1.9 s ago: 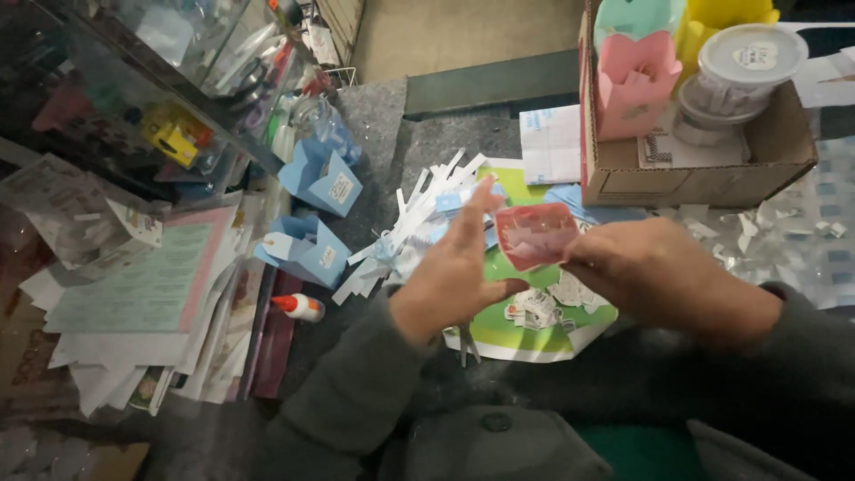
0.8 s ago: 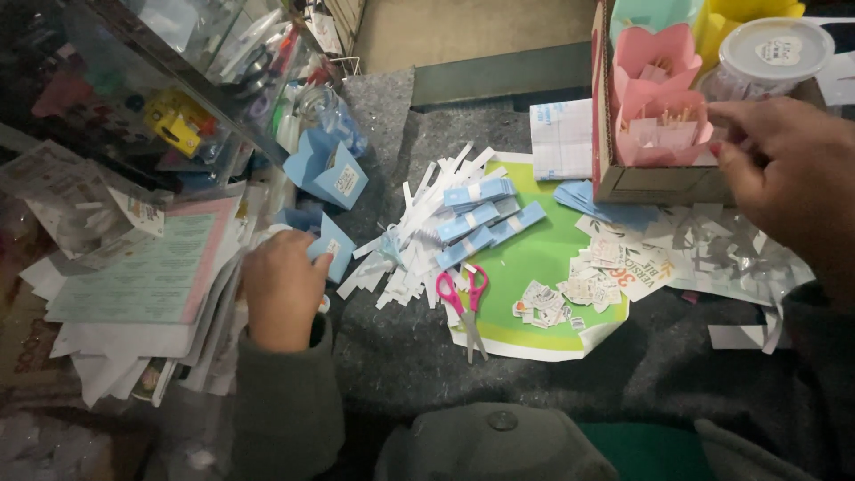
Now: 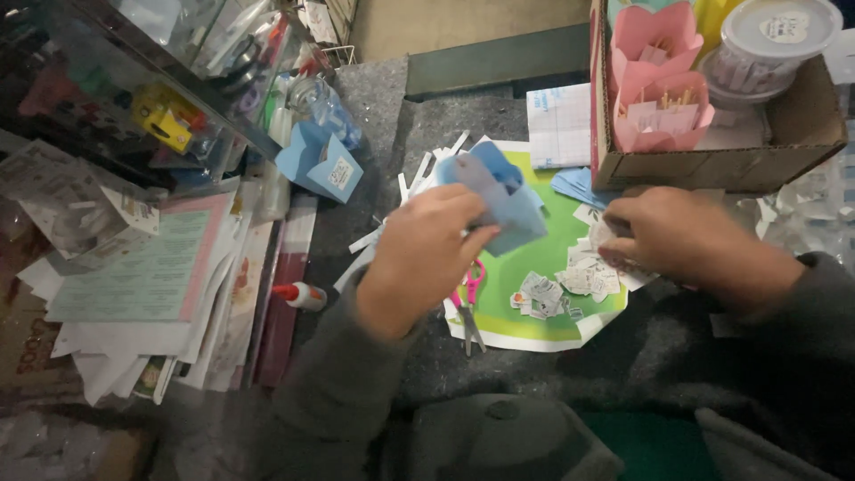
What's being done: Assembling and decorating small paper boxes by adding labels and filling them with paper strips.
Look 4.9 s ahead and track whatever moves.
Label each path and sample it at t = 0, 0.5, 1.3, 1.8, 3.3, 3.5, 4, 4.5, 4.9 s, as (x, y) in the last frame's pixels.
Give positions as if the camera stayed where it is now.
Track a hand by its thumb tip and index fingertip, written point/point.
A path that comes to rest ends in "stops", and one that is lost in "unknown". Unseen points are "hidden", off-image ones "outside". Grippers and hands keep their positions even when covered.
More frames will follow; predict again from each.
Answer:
blue scalloped paper box: (497, 203) (519, 213) (524, 230) (505, 238) (521, 244) (520, 256) (538, 258) (534, 211) (542, 203)
left hand: (493, 230)/(474, 223) (513, 228)/(506, 222) (479, 243)/(479, 251) (463, 221)/(472, 227) (485, 227)/(489, 226) (479, 229)/(477, 242) (506, 232)/(500, 234) (487, 199)/(511, 188) (548, 267)/(543, 179)
right hand: (605, 254)/(616, 232) (597, 255)/(609, 231) (614, 242)/(627, 232) (613, 237)/(626, 224) (613, 237)/(638, 226) (609, 237)/(644, 227) (582, 297)/(546, 195) (567, 270)/(569, 194) (569, 261)/(583, 192)

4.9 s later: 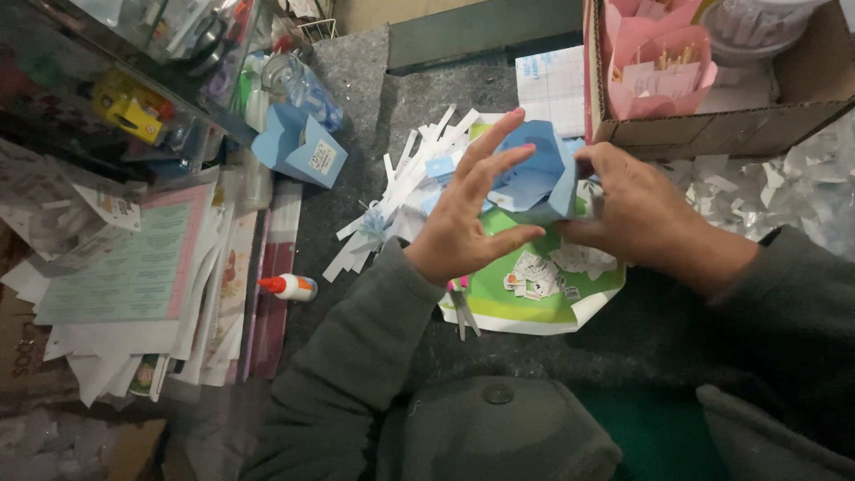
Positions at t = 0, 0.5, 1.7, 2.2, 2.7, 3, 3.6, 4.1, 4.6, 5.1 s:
blue scalloped paper box: (532, 174) (529, 169) (571, 181) (572, 199) (560, 182) (521, 171) (520, 194) stops
left hand: (540, 241)/(531, 147) (508, 208)/(521, 205) (525, 215)/(501, 130) (527, 264)/(531, 199) (538, 256)/(512, 178) (505, 228)/(500, 158) (505, 235)/(508, 164) (447, 201)/(461, 142) (440, 186)/(448, 153) (459, 184)/(458, 168)
right hand: (564, 234)/(577, 160) (575, 234)/(574, 179) (578, 223)/(597, 131) (597, 225)/(582, 149) (586, 225)/(577, 134) (605, 206)/(600, 131) (593, 270)/(603, 255) (592, 277)/(600, 265) (595, 278)/(602, 259) (592, 263)/(610, 256)

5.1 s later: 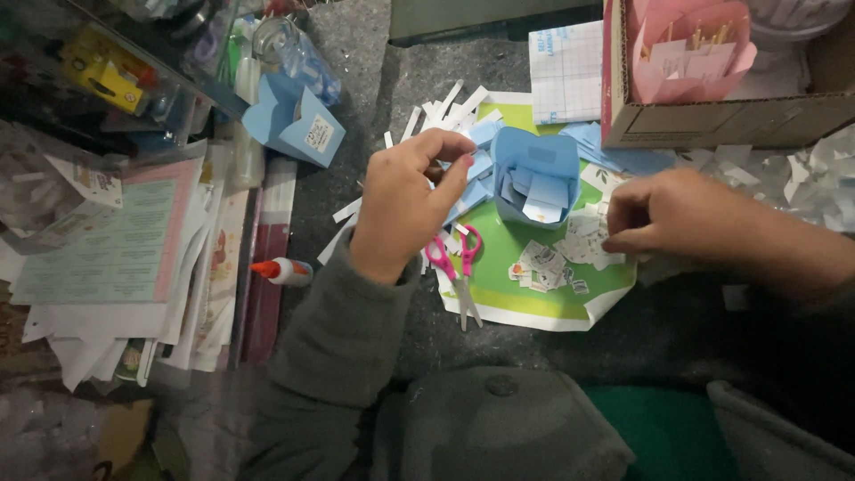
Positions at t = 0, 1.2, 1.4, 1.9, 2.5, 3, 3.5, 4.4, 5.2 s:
left hand: (469, 162)/(468, 145) (552, 290)/(558, 274) (532, 285)/(542, 272) (552, 284)/(543, 272) (566, 291)/(541, 274) (563, 278)/(548, 269) (548, 285)/(540, 284) (543, 273)/(540, 273) (576, 255)/(577, 245)
right hand: (605, 250)/(623, 244) (606, 236)/(618, 207) (602, 237)/(612, 213) (598, 255)/(590, 245) (593, 276)/(573, 260) (594, 265)/(596, 246) (589, 264)/(593, 248) (584, 273)/(575, 257) (591, 247)/(584, 243)

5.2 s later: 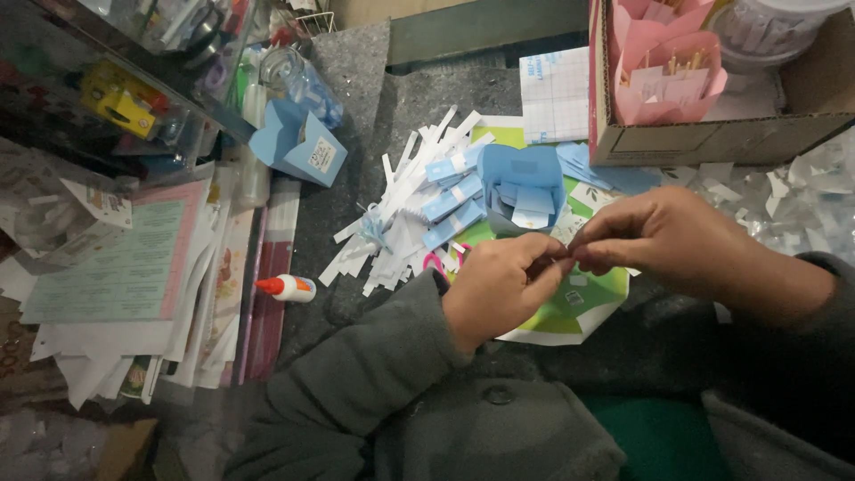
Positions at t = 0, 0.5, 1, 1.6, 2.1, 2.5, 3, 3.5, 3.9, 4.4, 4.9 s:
left hand: (565, 266)/(566, 256) (574, 300)/(540, 293) (578, 270)/(568, 266) (576, 268)/(570, 261) (575, 268)/(573, 260) (567, 264)/(575, 261) (566, 262)/(576, 263) (563, 260)/(578, 263) (560, 256)/(575, 258) (558, 255)/(570, 255) (565, 263)/(575, 258)
right hand: (580, 258)/(574, 255) (591, 264)/(583, 251) (594, 255)/(585, 243) (589, 247)/(586, 234) (590, 267)/(573, 245) (592, 261)/(577, 245) (589, 269)/(571, 249) (592, 269)/(574, 249) (589, 264)/(571, 245) (585, 264)/(568, 248) (592, 262)/(585, 257)

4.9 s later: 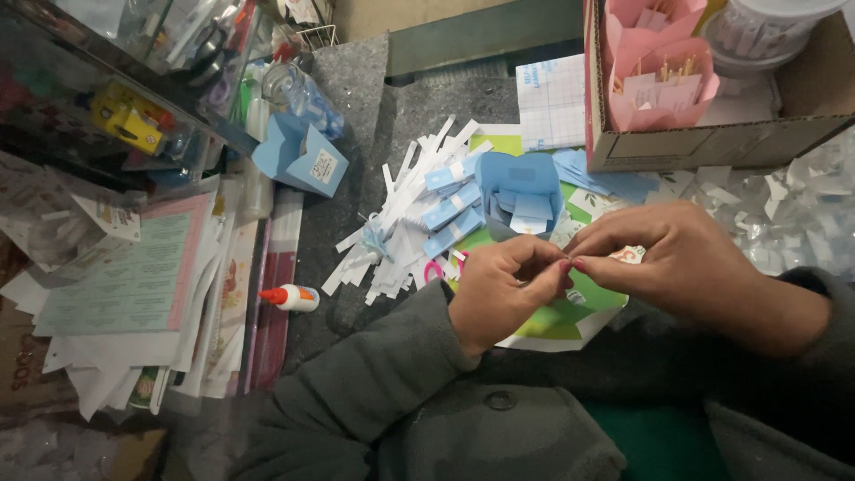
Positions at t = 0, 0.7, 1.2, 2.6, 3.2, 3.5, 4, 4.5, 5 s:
small printed label sticker: hidden hidden (582, 271) hidden (582, 207) (571, 208) (547, 210) (539, 209) (537, 204)
left hand: (560, 270)/(570, 265) (560, 276)/(571, 275) (565, 279)/(572, 283) (551, 268)/(554, 260) (529, 224)/(510, 222) (513, 222)/(503, 227) (527, 221)/(527, 214) (521, 216)/(528, 216) (526, 219)/(525, 220)
right hand: (585, 269)/(579, 264) (629, 228)/(632, 223) (750, 178)/(774, 181) (613, 233)/(618, 220) (595, 209)/(592, 216) (590, 207)/(584, 217) (591, 222)/(559, 220) (588, 225)/(549, 221) (591, 221)/(545, 217)

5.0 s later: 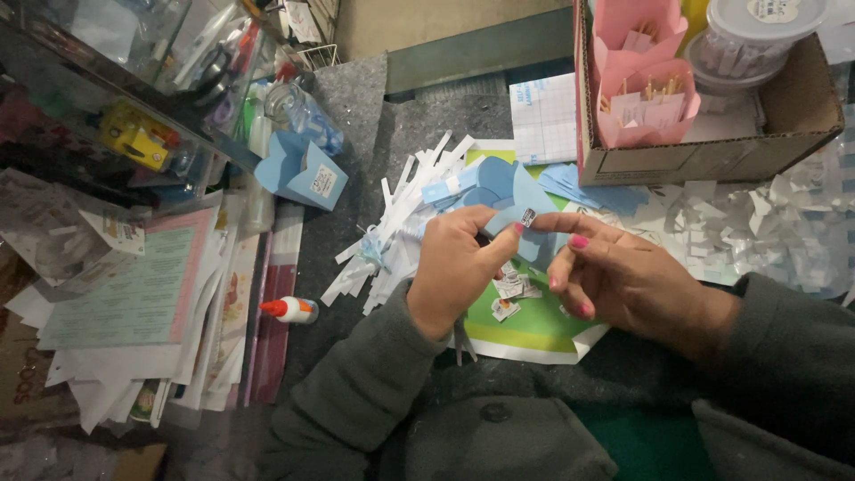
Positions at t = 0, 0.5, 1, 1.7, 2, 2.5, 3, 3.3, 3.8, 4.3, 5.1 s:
blue scalloped paper box: (514, 211) (510, 207) (517, 208) (516, 210) (519, 211) (519, 211) (514, 206) (517, 209) (517, 206) (537, 234) (572, 224)
small printed label sticker: (528, 216) (525, 218) (523, 222) hidden hidden hidden hidden (526, 225) (531, 237) (536, 250) hidden
left hand: (517, 231)/(517, 232) (517, 228)/(519, 228) (513, 234)/(511, 232) (518, 238)/(517, 226) (517, 241)/(522, 229) (515, 240)/(527, 223) (510, 239)/(520, 227) (510, 238)/(520, 226) (509, 239)/(522, 231) (514, 252)/(523, 253) (530, 290)/(511, 222)
right hand: (580, 233)/(536, 229) (579, 237)/(530, 229) (571, 257)/(533, 246) (560, 275)/(532, 220) (559, 275)/(534, 206) (550, 282)/(529, 225) (553, 288)/(526, 215) (562, 285)/(536, 222) (565, 290)/(526, 221) (578, 257)/(573, 161) (584, 276)/(583, 150)

